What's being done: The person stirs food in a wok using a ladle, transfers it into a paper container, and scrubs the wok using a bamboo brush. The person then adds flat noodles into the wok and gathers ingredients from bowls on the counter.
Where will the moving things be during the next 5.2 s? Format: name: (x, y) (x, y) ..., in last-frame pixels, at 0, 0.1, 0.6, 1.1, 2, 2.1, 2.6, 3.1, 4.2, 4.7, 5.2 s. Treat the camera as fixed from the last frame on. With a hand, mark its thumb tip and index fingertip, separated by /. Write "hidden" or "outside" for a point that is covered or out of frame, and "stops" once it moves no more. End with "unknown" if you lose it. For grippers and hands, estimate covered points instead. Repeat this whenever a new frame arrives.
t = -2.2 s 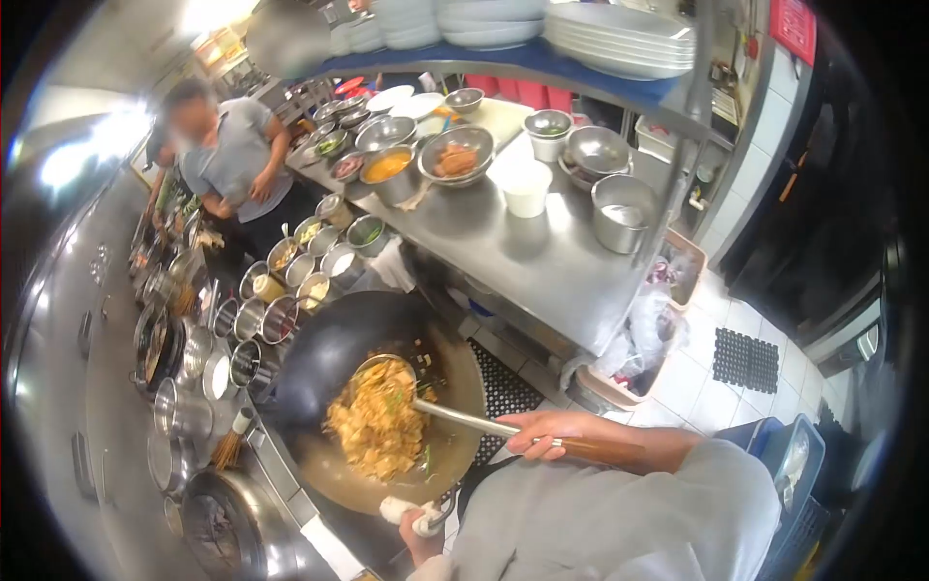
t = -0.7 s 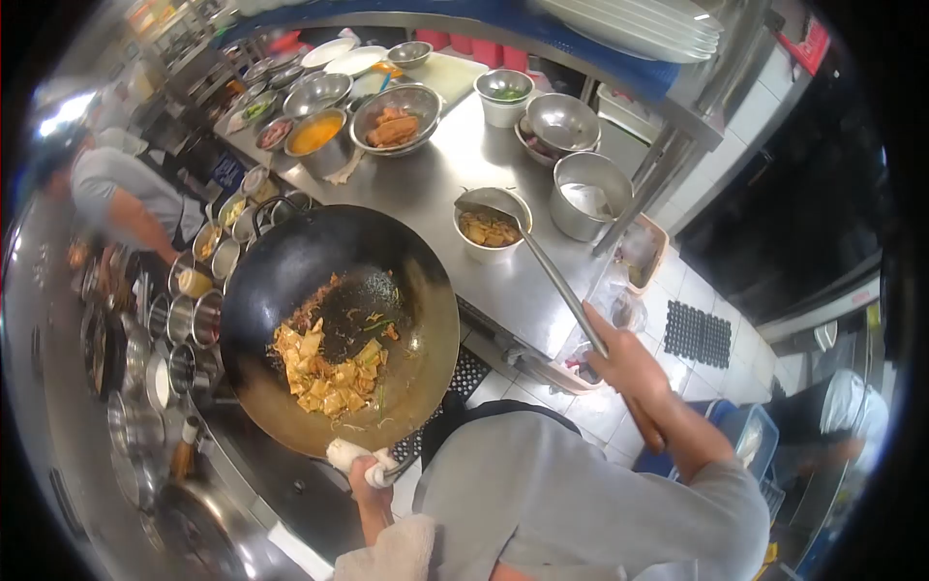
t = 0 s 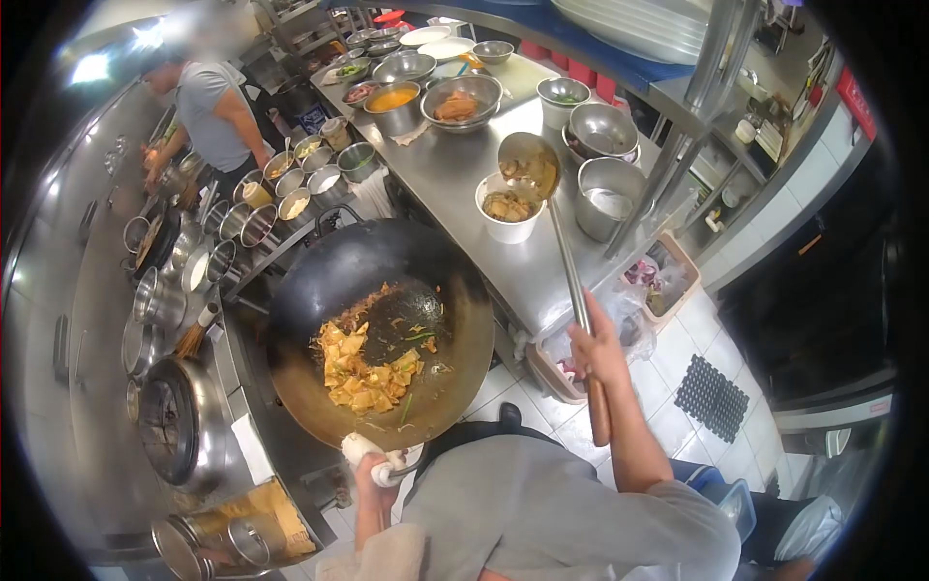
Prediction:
large black wok: (380, 334) (382, 339) (362, 358) (321, 391) (355, 360) (357, 341) (361, 320) (371, 288) (365, 242) stops
long steel ladle with wooden handle: (568, 266) (575, 268) (409, 384) (419, 408) (399, 409) (401, 381) (446, 359) (566, 276) (566, 275) (560, 271) (561, 269)
small white cloth: (372, 458) (372, 459) (374, 464) (349, 478) (371, 458) (373, 451) (367, 439) (368, 413) (375, 366) stops
stir-fried food: (367, 366) (367, 370) (339, 390) (328, 424) (323, 385) (325, 356) (348, 339) (355, 323) (353, 277) stops
left hand: (377, 455)/(386, 446) (377, 457)/(386, 449) (381, 464)/(384, 452) (360, 476)/(358, 466) (379, 453)/(382, 453) (381, 449)/(383, 448) (377, 439)/(387, 433) (379, 411)/(382, 414) (385, 362)/(393, 357) stops
right hand: (574, 332)/(582, 292) (583, 320)/(585, 285) (444, 433)/(435, 391) (446, 455)/(438, 414) (441, 433)/(424, 414) (455, 429)/(434, 399) (502, 399)/(475, 376) (574, 334)/(584, 289) stops

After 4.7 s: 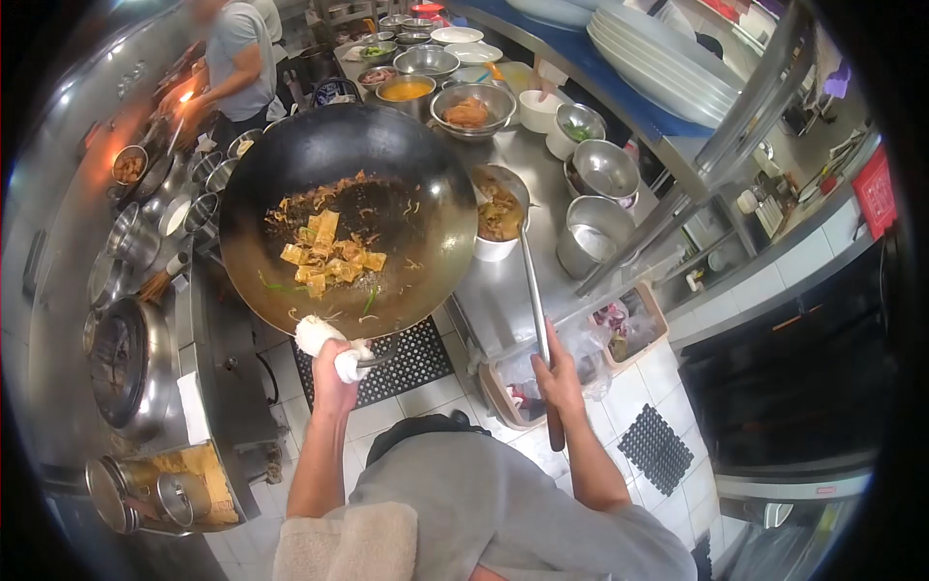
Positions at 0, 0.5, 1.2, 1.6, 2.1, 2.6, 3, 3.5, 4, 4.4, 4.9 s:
large black wok: (348, 222) (348, 220) (349, 216) (350, 209) (348, 198) (330, 174) (327, 165) (352, 160) (378, 145) (386, 137) (381, 132)
long steel ladle with wooden handle: (534, 293) (535, 292) (537, 293) (537, 294) (461, 228) (432, 230) (459, 239) (473, 205) (476, 201) (506, 233) (488, 233)
small white cloth: (330, 346) (331, 345) (327, 340) (328, 335) (331, 325) (319, 284) (308, 267) (325, 269) (344, 256) (344, 250) (353, 243)
stir-fried food: (330, 253) (327, 250) (327, 246) (329, 243) (342, 231) (362, 231) (361, 199) (393, 210) (427, 210) (434, 206) (443, 201)
left hand: (342, 343)/(349, 346) (343, 343)/(347, 347) (339, 336)/(348, 339) (339, 330)/(345, 336) (343, 326)/(353, 318) (328, 285)/(337, 278) (317, 269)/(325, 264) (333, 271)/(340, 269) (352, 258)/(360, 257) (351, 249)/(357, 249) (365, 245)/(372, 242)
right hand: (540, 356)/(553, 318) (541, 359)/(552, 321) (539, 362)/(551, 325) (537, 361)/(549, 323) (478, 290)/(484, 247) (485, 273)/(460, 241) (508, 273)/(481, 248) (528, 257)/(510, 223) (530, 261)/(511, 227) (566, 286)/(538, 255) (539, 290)/(527, 257)

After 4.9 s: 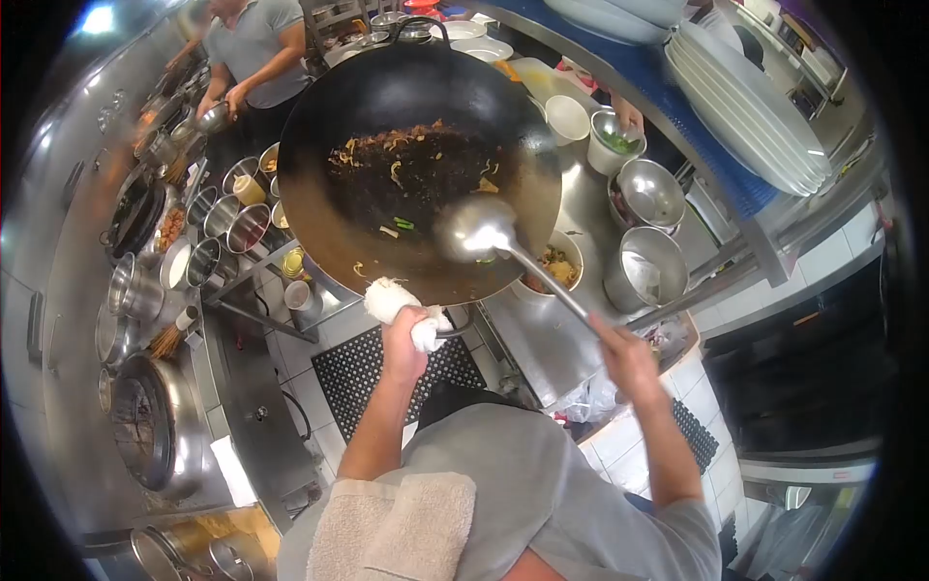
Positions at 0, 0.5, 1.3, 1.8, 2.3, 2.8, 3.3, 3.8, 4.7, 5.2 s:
large black wok: (420, 171) (442, 178) (494, 171) (459, 199) (475, 227) (428, 207) (439, 194) (446, 193) (443, 189) (491, 184)
long steel ladle with wooden handle: (552, 285) (554, 281) (625, 274) (614, 296) (624, 326) (573, 279) (508, 267) (545, 275) (579, 284) (637, 303)
small white cloth: (402, 311) (412, 311) (434, 304) (424, 314) (442, 322) (425, 310) (431, 306) (432, 309) (436, 307) (443, 301)
stir-fried food: (491, 240) (503, 243) (525, 251) (538, 273) stops
left hand: (418, 312)/(424, 306) (424, 308)/(430, 307) (424, 310)/(423, 303) (426, 306)/(428, 304) (440, 301)/(436, 296) (440, 298)/(436, 291) (442, 300)/(437, 289) (443, 299)/(440, 293) (446, 295)/(442, 289) (432, 291)/(431, 289)
right hand: (608, 343)/(598, 313) (607, 341)/(595, 310) (657, 344)/(660, 310) (653, 363)/(651, 326) (647, 397)/(655, 362) (613, 337)/(609, 302) (565, 334)/(559, 299) (590, 337)/(588, 303) (616, 346)/(615, 312) (674, 371)/(673, 341)

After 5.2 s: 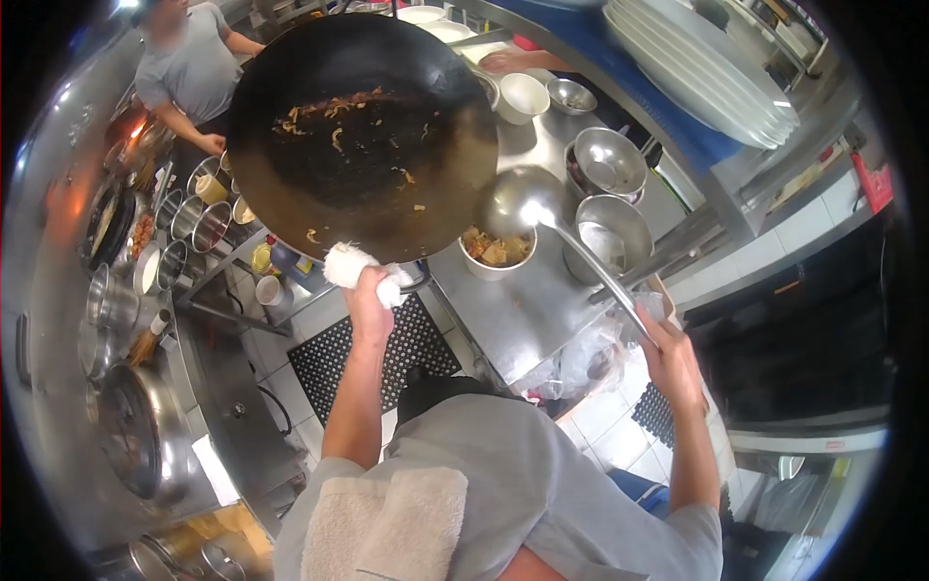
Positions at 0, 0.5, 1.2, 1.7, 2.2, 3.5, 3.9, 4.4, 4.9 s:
large black wok: (363, 138) (347, 162) (207, 341) (124, 409) (123, 424) stops
long steel ladle with wooden handle: (595, 266) (623, 279) (587, 299) (568, 302) (509, 345) (539, 310) (534, 310) (541, 318) (514, 295)
small white cloth: (360, 272) (331, 305) (215, 457) (137, 441) (140, 421) (187, 418) stops
left hand: (375, 267)/(374, 265) (340, 302)/(344, 302) (214, 445)/(214, 442) (128, 438)/(130, 429) (135, 415)/(138, 410) (568, 302)/(595, 327) (558, 317)/(575, 335) (472, 216)/(483, 200) (389, 332)/(390, 325)
right hand: (642, 338)/(638, 305) (665, 355)/(664, 321) (590, 383)/(604, 347) (581, 386)/(551, 395) (483, 421)/(519, 390) (521, 401)/(544, 371) (516, 401)/(540, 372) (527, 409)/(548, 381) (511, 389)/(521, 346)

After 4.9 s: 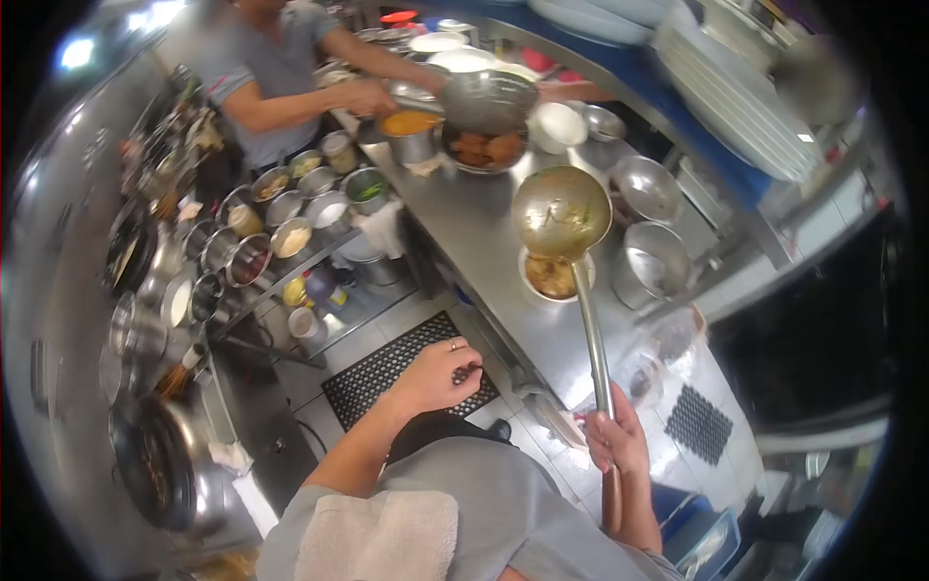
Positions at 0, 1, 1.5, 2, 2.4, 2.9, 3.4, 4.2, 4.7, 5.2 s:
long steel ladle with wooden handle: (592, 331) (186, 350) (107, 355) (96, 407) (95, 401) (93, 372) (104, 379) (98, 368) (110, 383) (102, 371)
left hand: (476, 373)/(476, 366) (100, 425)/(109, 424) (45, 428)/(50, 419) (211, 491)/(210, 500) (226, 505)/(223, 512) (187, 486)/(181, 489) (140, 444)/(143, 447) (136, 440)/(142, 444) (139, 451)/(141, 454) (188, 476)/(185, 476)
right hand: (596, 416)/(598, 376) (209, 373)/(206, 352) (116, 357)/(114, 353) (108, 396)/(107, 398) (107, 394)/(109, 393) (94, 365)/(97, 363) (105, 350)/(111, 365) (96, 351)/(98, 357) (110, 350)/(114, 365) (108, 375)/(109, 374)

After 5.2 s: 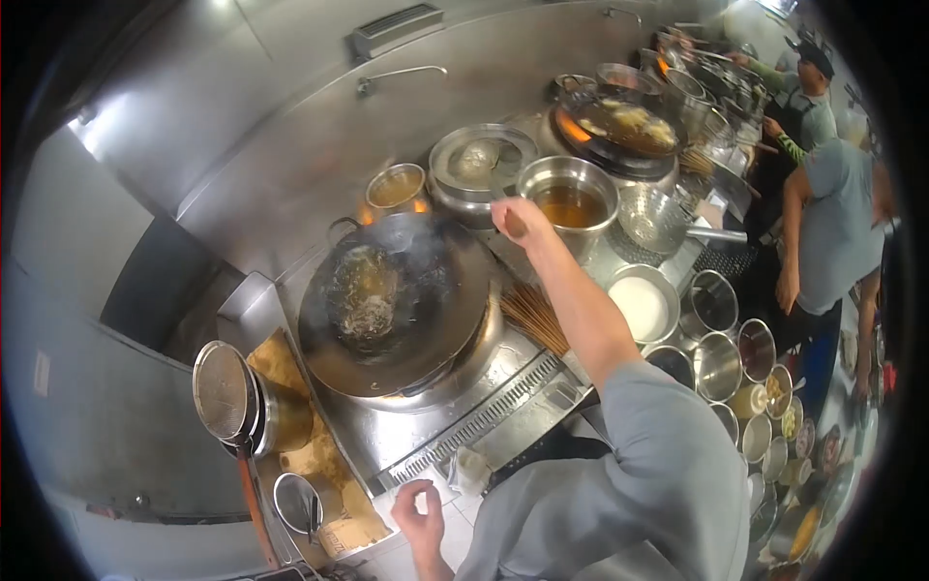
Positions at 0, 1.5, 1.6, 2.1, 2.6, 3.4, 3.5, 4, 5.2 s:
long steel ladle with wooden handle: (498, 192) (384, 382) (389, 390) (398, 384) (376, 385) (356, 395) (353, 392) (344, 413) (354, 412)
bamboo wok brush: (540, 322) (555, 318) (528, 276) (378, 308) (406, 313) (413, 163) (408, 261) (429, 223) (351, 179)
left hand: (430, 490)/(427, 485) (329, 415)/(360, 382) (327, 420)/(355, 388) (323, 447)/(344, 417) (340, 430)/(347, 431) (369, 489)/(361, 475) (363, 490)/(352, 476) (336, 495)/(332, 492) (383, 464)/(387, 464)
right hand: (499, 210)/(501, 207) (586, 377)/(586, 346) (584, 357)/(581, 311) (426, 323)/(420, 311) (450, 327)/(444, 317) (452, 234)/(440, 187) (461, 292)/(437, 257) (488, 249)/(455, 214) (425, 251)/(387, 192)

